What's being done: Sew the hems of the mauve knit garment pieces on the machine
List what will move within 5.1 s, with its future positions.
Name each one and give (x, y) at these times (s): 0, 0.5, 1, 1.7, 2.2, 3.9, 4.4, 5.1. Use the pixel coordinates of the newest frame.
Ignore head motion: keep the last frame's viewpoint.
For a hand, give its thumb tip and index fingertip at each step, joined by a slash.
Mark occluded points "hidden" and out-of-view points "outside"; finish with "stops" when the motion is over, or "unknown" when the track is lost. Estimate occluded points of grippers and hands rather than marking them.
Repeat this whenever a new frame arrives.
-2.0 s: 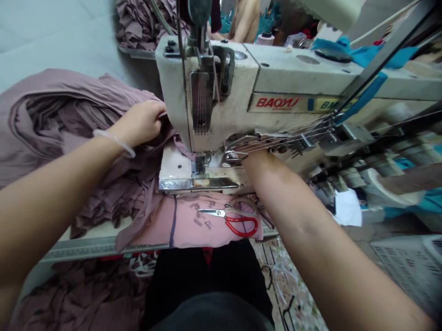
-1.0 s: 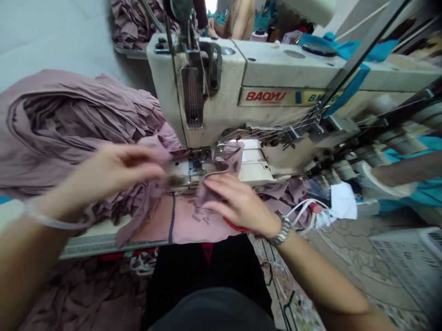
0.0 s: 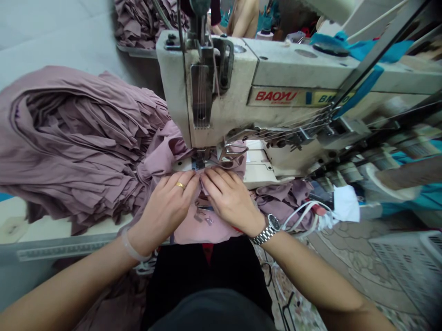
mauve knit garment piece: hidden hidden hidden hidden hidden hidden (149, 146) (164, 155)
left hand: (187, 191)/(199, 176) (185, 189)/(200, 174) (188, 187)/(198, 175) (198, 188)/(198, 171) (199, 187)/(198, 169) unknown
right hand: (209, 191)/(202, 176) (211, 189)/(203, 175) (207, 185)/(201, 174) (206, 177)/(201, 170) (206, 173)/(201, 169) unknown

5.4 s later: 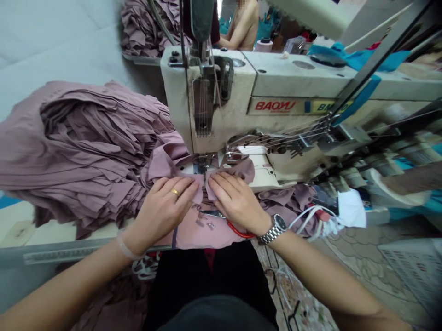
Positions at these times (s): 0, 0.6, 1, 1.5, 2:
left hand: (188, 196)/(200, 183) (191, 195)/(200, 179) (190, 195)/(201, 180) (194, 191)/(201, 176) (197, 192)/(200, 181)
right hand: (216, 196)/(208, 182) (208, 199)/(202, 186) (209, 197)/(203, 181) (207, 190)/(202, 175) (208, 187)/(202, 180)

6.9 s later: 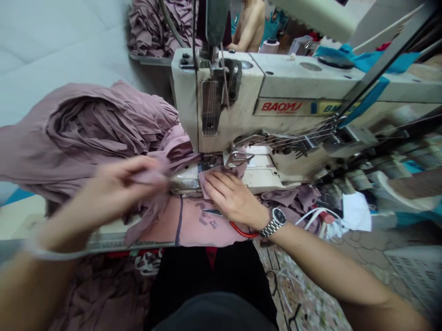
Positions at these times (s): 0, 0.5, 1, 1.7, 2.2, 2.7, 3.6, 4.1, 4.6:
mauve knit garment piece: (169, 161) (170, 163) (172, 151) (168, 162) (168, 158) (169, 157) (171, 155) (172, 154) (176, 157)
right hand: (216, 195)/(207, 184) (225, 195)/(218, 183) (217, 198)/(212, 183) (212, 194)/(208, 179) (214, 194)/(207, 178) (209, 187)/(205, 172) (211, 182)/(205, 173) (219, 194)/(209, 182) (330, 217)/(347, 209)

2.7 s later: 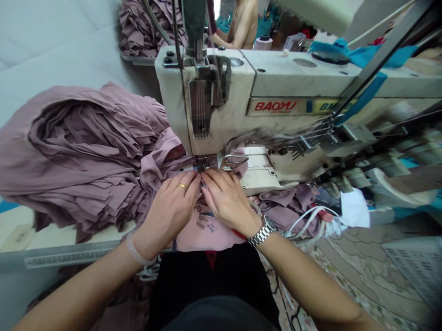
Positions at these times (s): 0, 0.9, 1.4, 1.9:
left hand: (195, 193)/(201, 177) (201, 194)/(201, 178) (200, 195)/(199, 177) (181, 194)/(180, 172)
right hand: (205, 191)/(201, 175) (207, 185)/(201, 176) (215, 197)/(205, 185) (329, 215)/(346, 206)

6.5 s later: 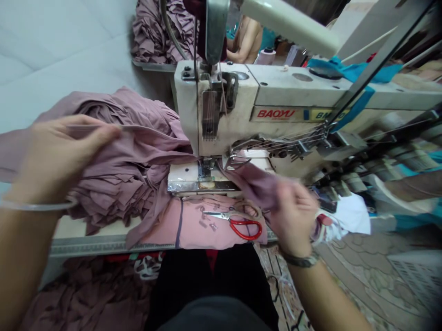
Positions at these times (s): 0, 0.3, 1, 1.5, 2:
mauve knit garment piece: (148, 147) (166, 161) (166, 164) stops
right hand: (274, 189)/(267, 186) (229, 193)/(216, 182) (220, 196)/(211, 186) (215, 194)/(207, 183) (212, 196)/(207, 184)

